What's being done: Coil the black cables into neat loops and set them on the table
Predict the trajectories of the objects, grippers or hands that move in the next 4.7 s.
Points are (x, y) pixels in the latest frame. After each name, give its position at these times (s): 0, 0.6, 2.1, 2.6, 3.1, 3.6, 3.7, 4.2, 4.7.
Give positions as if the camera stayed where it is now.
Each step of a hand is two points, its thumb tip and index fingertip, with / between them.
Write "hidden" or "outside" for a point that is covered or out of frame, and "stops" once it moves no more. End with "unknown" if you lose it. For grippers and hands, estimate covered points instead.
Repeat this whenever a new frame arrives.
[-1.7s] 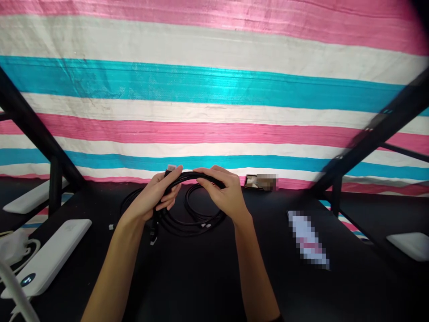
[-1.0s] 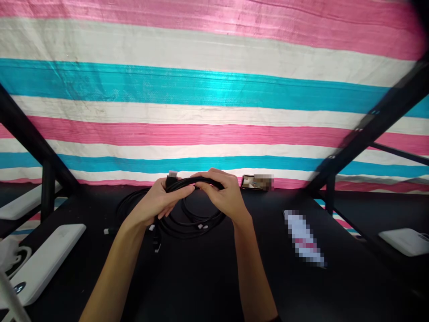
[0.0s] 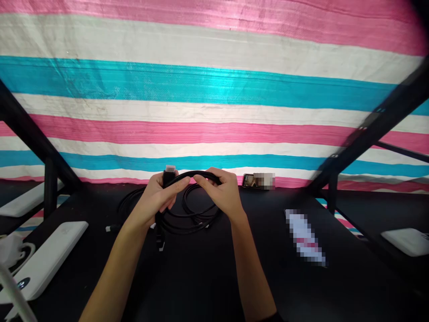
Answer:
black HDMI cable: hidden hidden (192, 182) (166, 169) (196, 165) (207, 193) (206, 199) (211, 201) (212, 204)
left hand: (190, 178)/(175, 192) (191, 178)/(175, 194) (163, 159)/(155, 182) (138, 159)/(141, 181) (185, 169)/(187, 179) (199, 199)/(198, 201) (198, 204)/(197, 207) (207, 210)/(213, 221) (203, 210)/(201, 196)
right hand: (193, 175)/(204, 187) (195, 175)/(207, 188) (208, 169)/(205, 174) (188, 179)/(187, 184) (219, 168)/(215, 174) (215, 187)/(215, 195) (212, 191)/(213, 198) (219, 194)/(223, 203) (216, 195)/(217, 197)

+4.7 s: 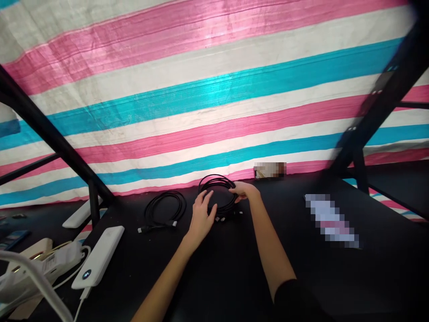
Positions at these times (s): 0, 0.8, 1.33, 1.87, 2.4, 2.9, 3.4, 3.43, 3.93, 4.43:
black HDMI cable: (164, 209) (164, 209) (165, 209) (146, 194) (220, 172) (213, 183) (197, 186) (196, 186) (189, 170) (178, 173)
left hand: (215, 204)/(212, 192) (202, 201)/(194, 196) (185, 206)/(179, 201) (167, 188)/(162, 189) unknown
right hand: (228, 191)/(230, 192) (227, 186)/(231, 180) (226, 177)/(227, 175) (216, 168)/(215, 170) (204, 167)/(194, 171) (209, 184)/(195, 183) (194, 177)/(180, 197) (195, 175)/(181, 195) (243, 142)/(225, 148) (319, 132)/(304, 139)

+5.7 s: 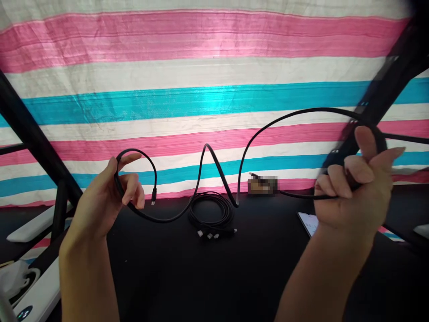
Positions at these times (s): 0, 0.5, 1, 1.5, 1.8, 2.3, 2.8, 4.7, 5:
black HDMI cable: (216, 170) (188, 170) (129, 188) (165, 188) (190, 188) (189, 208) (201, 197) (204, 167) (208, 165)
left hand: (118, 159)/(142, 157) (147, 179)/(159, 180) (149, 176)/(162, 187) (143, 168)/(153, 183) (175, 174)/(177, 191) (180, 177)/(176, 205) (192, 184)/(185, 165) unknown
right hand: (391, 141)/(358, 127) (228, 159)/(214, 145) (177, 183)/(160, 170) (189, 168)/(179, 162) (187, 181)/(188, 163) (196, 184)/(186, 188) (205, 183)/(196, 177) (229, 161)/(225, 163) (234, 155)/(229, 162)

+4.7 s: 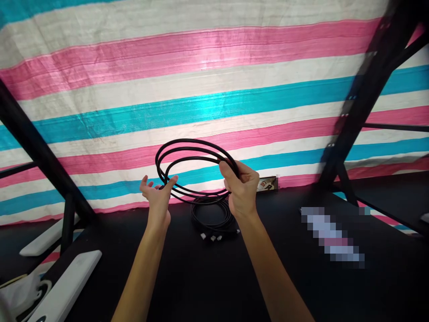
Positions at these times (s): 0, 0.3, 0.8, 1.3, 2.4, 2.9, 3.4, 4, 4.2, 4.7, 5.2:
black HDMI cable: (198, 171) (203, 168) (209, 164) (210, 164) (198, 190) (201, 198) (203, 213) (189, 177) (194, 174) (179, 176) (187, 166)
right hand: (219, 164)/(217, 166) (224, 158)/(221, 164) (231, 155)/(230, 167) (242, 150)/(237, 162) (209, 171)/(210, 152) (210, 170)/(206, 167) (199, 183)/(193, 181) (205, 162)/(210, 186) (211, 162)/(222, 185) (209, 232)/(177, 173) (197, 170)/(197, 169)

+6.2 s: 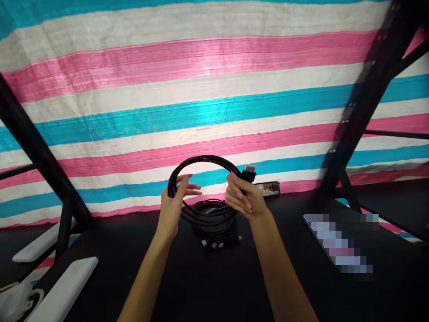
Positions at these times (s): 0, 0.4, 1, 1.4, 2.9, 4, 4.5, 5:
black HDMI cable: (204, 190) (207, 183) (215, 168) (206, 173) (208, 171) (198, 192) (199, 193) (196, 197)
left hand: (189, 177)/(191, 178) (189, 181)/(192, 192) (216, 196)/(213, 197) (216, 206)/(213, 225) (197, 193)/(195, 201) (182, 177)/(180, 186) (180, 177)/(180, 165) (187, 183)/(173, 162)
right hand: (230, 173)/(239, 194) (235, 163)/(236, 179) (253, 160)/(247, 176) (232, 162)/(227, 173) (226, 163)/(223, 164) (213, 171)/(210, 163) (213, 171)/(206, 165) (211, 172)/(210, 151)

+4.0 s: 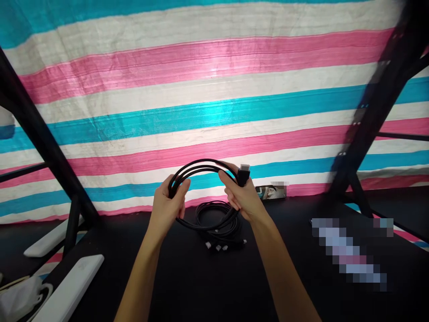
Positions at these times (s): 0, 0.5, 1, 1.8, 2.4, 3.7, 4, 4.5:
black HDMI cable: (204, 194) (205, 195) (203, 199) (201, 210) (203, 211) (209, 171) (204, 175) (182, 180)
left hand: (188, 179)/(186, 187) (187, 179)/(187, 167) (194, 184)/(179, 163) (180, 175)/(182, 200) (186, 178)/(186, 196) (193, 181)/(208, 197) (198, 184)/(205, 200) (169, 183)/(158, 200)
right hand: (220, 173)/(217, 165) (220, 173)/(212, 167) (218, 174)/(217, 153) (204, 188)/(198, 174) (212, 178)/(203, 185) (242, 166)/(233, 168) (222, 172)/(221, 173) (214, 182)/(199, 180)

